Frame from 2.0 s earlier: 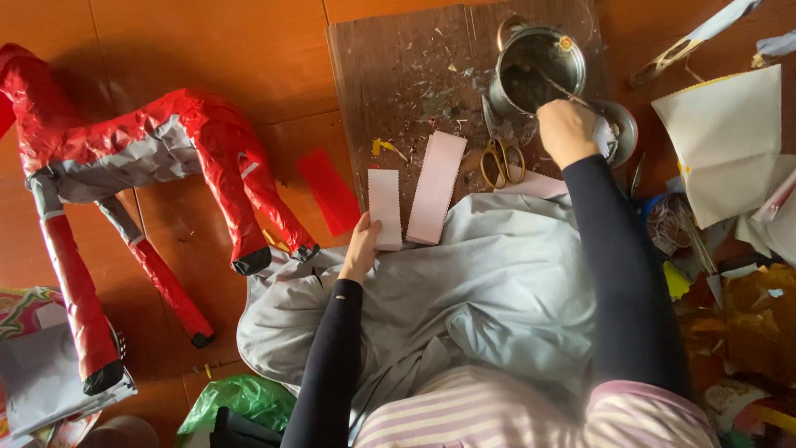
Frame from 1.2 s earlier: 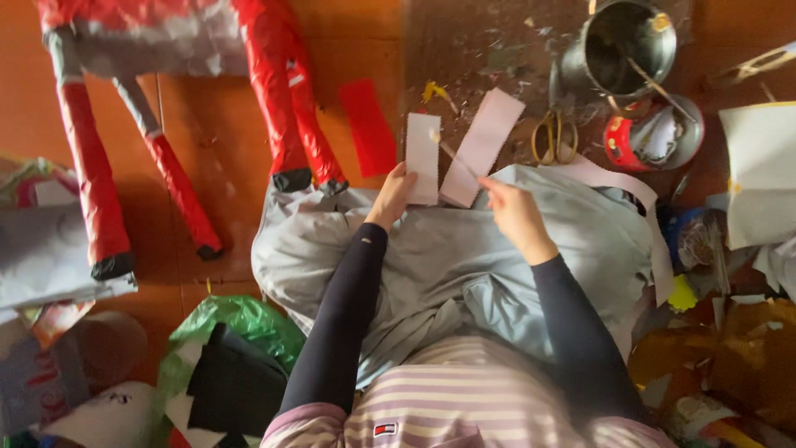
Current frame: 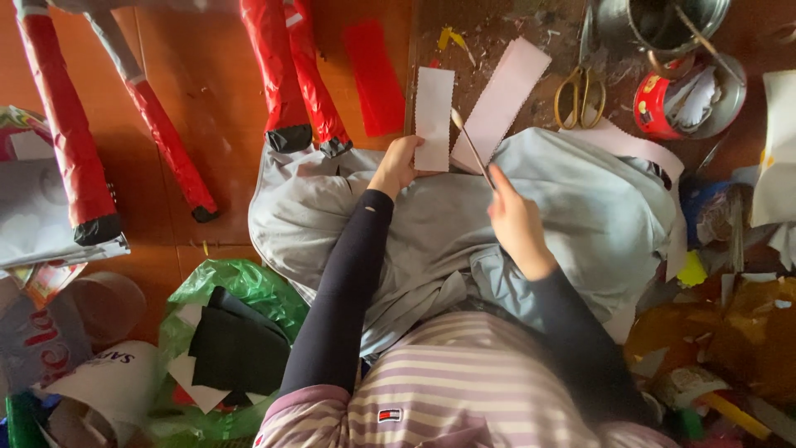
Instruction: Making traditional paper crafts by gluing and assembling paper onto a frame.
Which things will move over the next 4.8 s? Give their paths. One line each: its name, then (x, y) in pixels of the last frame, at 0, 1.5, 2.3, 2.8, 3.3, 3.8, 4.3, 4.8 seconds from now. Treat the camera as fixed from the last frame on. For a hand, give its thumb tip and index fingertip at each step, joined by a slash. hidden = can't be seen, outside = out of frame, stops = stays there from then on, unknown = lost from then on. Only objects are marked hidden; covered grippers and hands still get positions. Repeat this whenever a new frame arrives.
red paper horse figure: (162, 12) (162, 12) (162, 12) (115, 3) outside outside outside outside
glue applicator stick: (474, 149) hidden (619, 34) stops
red paper strip with white back: (433, 119) (431, 135) (431, 171) (454, 228) (426, 236) (405, 183) (342, 57) outside
left hand: (421, 137)/(430, 137) (414, 131)/(434, 127) (373, 101)/(359, 89) (226, 28)/(194, 8) (253, 55)/(199, 6) (327, 116)/(295, 73) (330, 113)/(271, 65) outside
right hand: (494, 194)/(494, 169) (571, 94)/(576, 65) (462, 162)/(455, 160) (470, 191)/(466, 189) (445, 195)/(437, 195) (433, 147)/(426, 151) outside outside

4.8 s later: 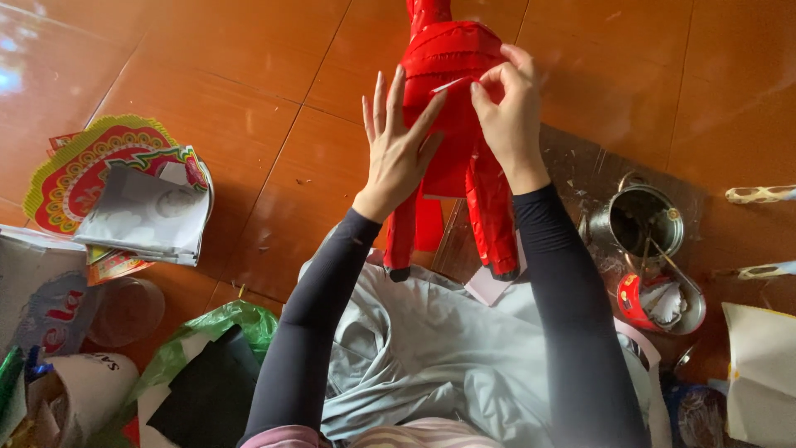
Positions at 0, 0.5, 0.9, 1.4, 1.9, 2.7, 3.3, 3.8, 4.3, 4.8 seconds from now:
red paper strip with white back: (450, 139) (451, 142) (450, 143) (451, 141) (451, 141) (460, 144) (459, 123) (460, 111) stops
left hand: (437, 138)/(440, 95) (439, 136)/(433, 84) (439, 135)/(432, 84) (415, 140)/(377, 97) (398, 149)/(410, 143) (404, 152)/(416, 151) (404, 151)/(417, 153) (407, 151)/(421, 150) (405, 150)/(420, 145) (406, 151)/(418, 145)
right hand: (474, 84)/(483, 90) (471, 98)/(471, 79) (468, 114)/(459, 87) (481, 140)/(519, 86) (437, 201)/(448, 171) (460, 189)/(469, 175) (455, 155)/(463, 144) (463, 124)/(463, 110) (456, 133)/(454, 127) (440, 137)/(456, 108)

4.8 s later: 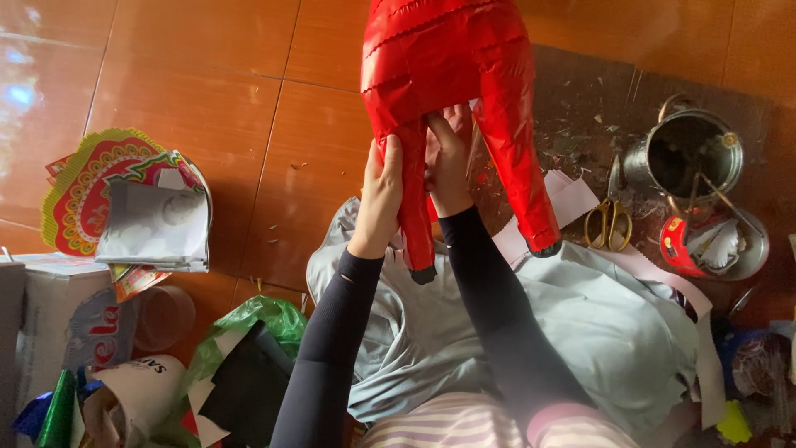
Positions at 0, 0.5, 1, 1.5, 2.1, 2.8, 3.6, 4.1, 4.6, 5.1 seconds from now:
red paper horse figure: (448, 68) (437, 64) (425, 56) (429, 61) (416, 66) (407, 70) (416, 79) (425, 72) (436, 71) (412, 58)
red paper strip with white back: (444, 72) (432, 65) (422, 56) (431, 79) (401, 103) (401, 103) (401, 103) (401, 103) (401, 103) hidden
left hand: (390, 136)/(404, 125) (379, 130)/(399, 123) (364, 127)/(387, 125) (380, 142)/(394, 137) (404, 117)/(383, 66) (386, 206)/(357, 169) (407, 225)/(377, 180) (370, 195)/(381, 183) (405, 207)/(412, 200) (333, 184)/(297, 167)
right hand: (428, 112)/(441, 74) (443, 89)/(450, 74) (433, 85)/(441, 66) (444, 111)/(444, 97) (441, 106)/(435, 52) (489, 193)/(499, 131) (464, 218)/(488, 154) (412, 272)/(426, 226) (386, 258)/(391, 214) (438, 208)/(442, 191)

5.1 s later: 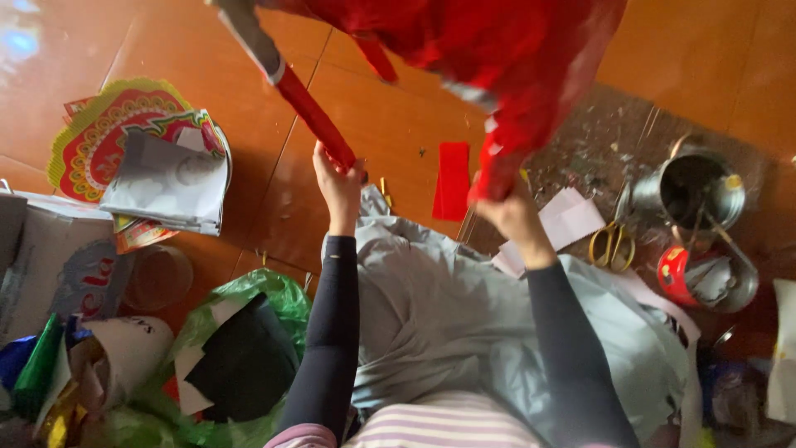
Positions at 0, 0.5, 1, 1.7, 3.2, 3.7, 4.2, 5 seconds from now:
red paper horse figure: (466, 44) (414, 48) (410, 48) (404, 36) (407, 30) (419, 13) stops
red paper strip with white back: hidden hidden hidden hidden (562, 195) (562, 195) (562, 195) (544, 201)
left hand: (361, 160)/(328, 136) (363, 160)/(347, 144) (362, 138)/(347, 120) (351, 144)/(344, 134) (349, 141)/(325, 119) (443, 188)/(445, 185) (442, 182)/(447, 181) (457, 200)/(466, 202)
right hand: (470, 201)/(478, 185) (463, 146)/(475, 130) (465, 148)/(477, 127) (470, 147)/(470, 136) (491, 190)/(492, 181) (520, 226)/(519, 223) (497, 218)/(505, 210) (539, 222)/(541, 218)

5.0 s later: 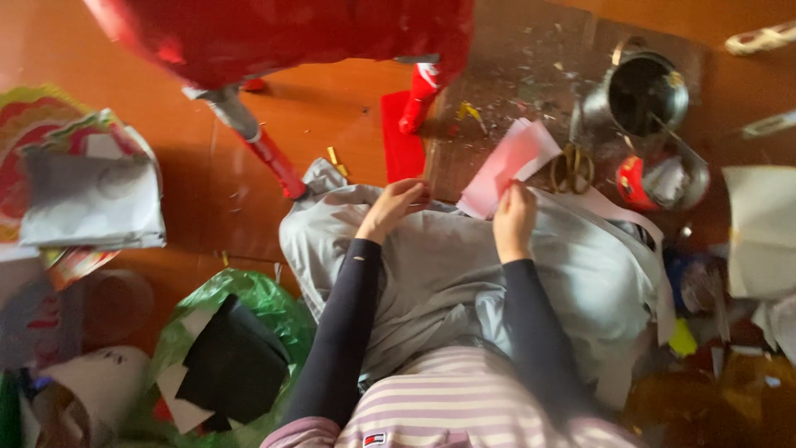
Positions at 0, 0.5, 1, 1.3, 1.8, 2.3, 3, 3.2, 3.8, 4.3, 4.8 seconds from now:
glue applicator stick: hidden hidden (672, 92) (618, 134) (499, 161) (494, 149) (519, 129) (493, 209) (655, 120) stops
red paper strip with white back: (504, 165) (443, 176) (429, 172) (483, 139) (470, 155) (470, 156) (470, 158) (470, 158) (470, 159) (438, 186) (309, 146)
left hand: (418, 183)/(427, 182) (423, 199)/(430, 190) (417, 189)/(425, 176) (478, 145)/(486, 122) (458, 180)/(464, 166) (458, 181)/(465, 178) (456, 182)/(461, 183) (454, 181)/(460, 183) (452, 178)/(463, 181) (421, 189)/(434, 187) (246, 223)/(267, 197)
right hand: (503, 188)/(504, 184) (448, 210)/(449, 195) (662, 133)/(678, 112) (634, 152)/(634, 135) (521, 196)/(520, 180) (507, 191)/(509, 162) (534, 181)/(534, 162) (525, 242)/(520, 226) (598, 238)/(599, 220) (483, 218)/(463, 207) (323, 154)/(318, 147)

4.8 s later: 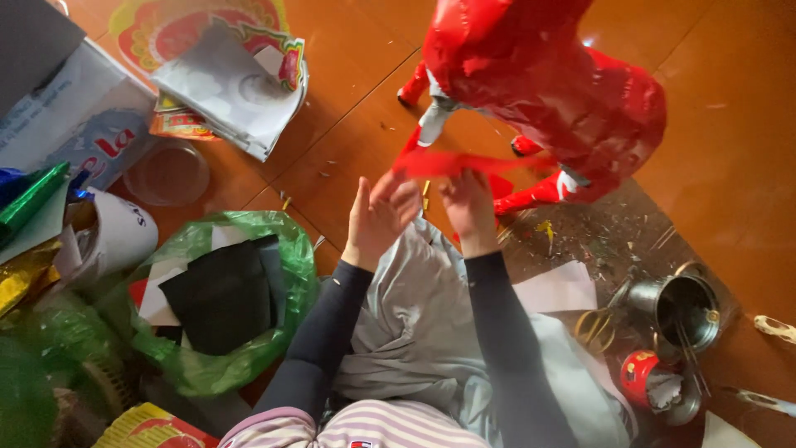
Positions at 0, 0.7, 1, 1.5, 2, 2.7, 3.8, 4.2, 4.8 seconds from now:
red paper horse figure: (541, 93) (548, 91) (550, 97) (556, 100) (561, 102) (554, 109) (567, 99) (561, 96) (569, 93)
red paper strip with white back: (460, 164) (468, 138) (444, 127) (393, 105) (438, 145) (457, 130) (433, 115) (435, 117) (441, 115)
left hand: (372, 181)/(405, 175) (442, 139)/(429, 121) (438, 138)/(430, 129) (416, 142)/(410, 112) (436, 181)/(435, 173) (454, 133)/(441, 114) (443, 137)/(444, 91) (431, 99)/(429, 97) (421, 125)/(424, 114)
right hand: (460, 177)/(460, 168) (444, 132)/(441, 126) (439, 136)/(445, 127) (420, 134)/(423, 110) (435, 166)/(458, 145) (465, 129)/(472, 124) (440, 110)/(438, 94) (439, 109)/(450, 81) (436, 110)/(445, 87)

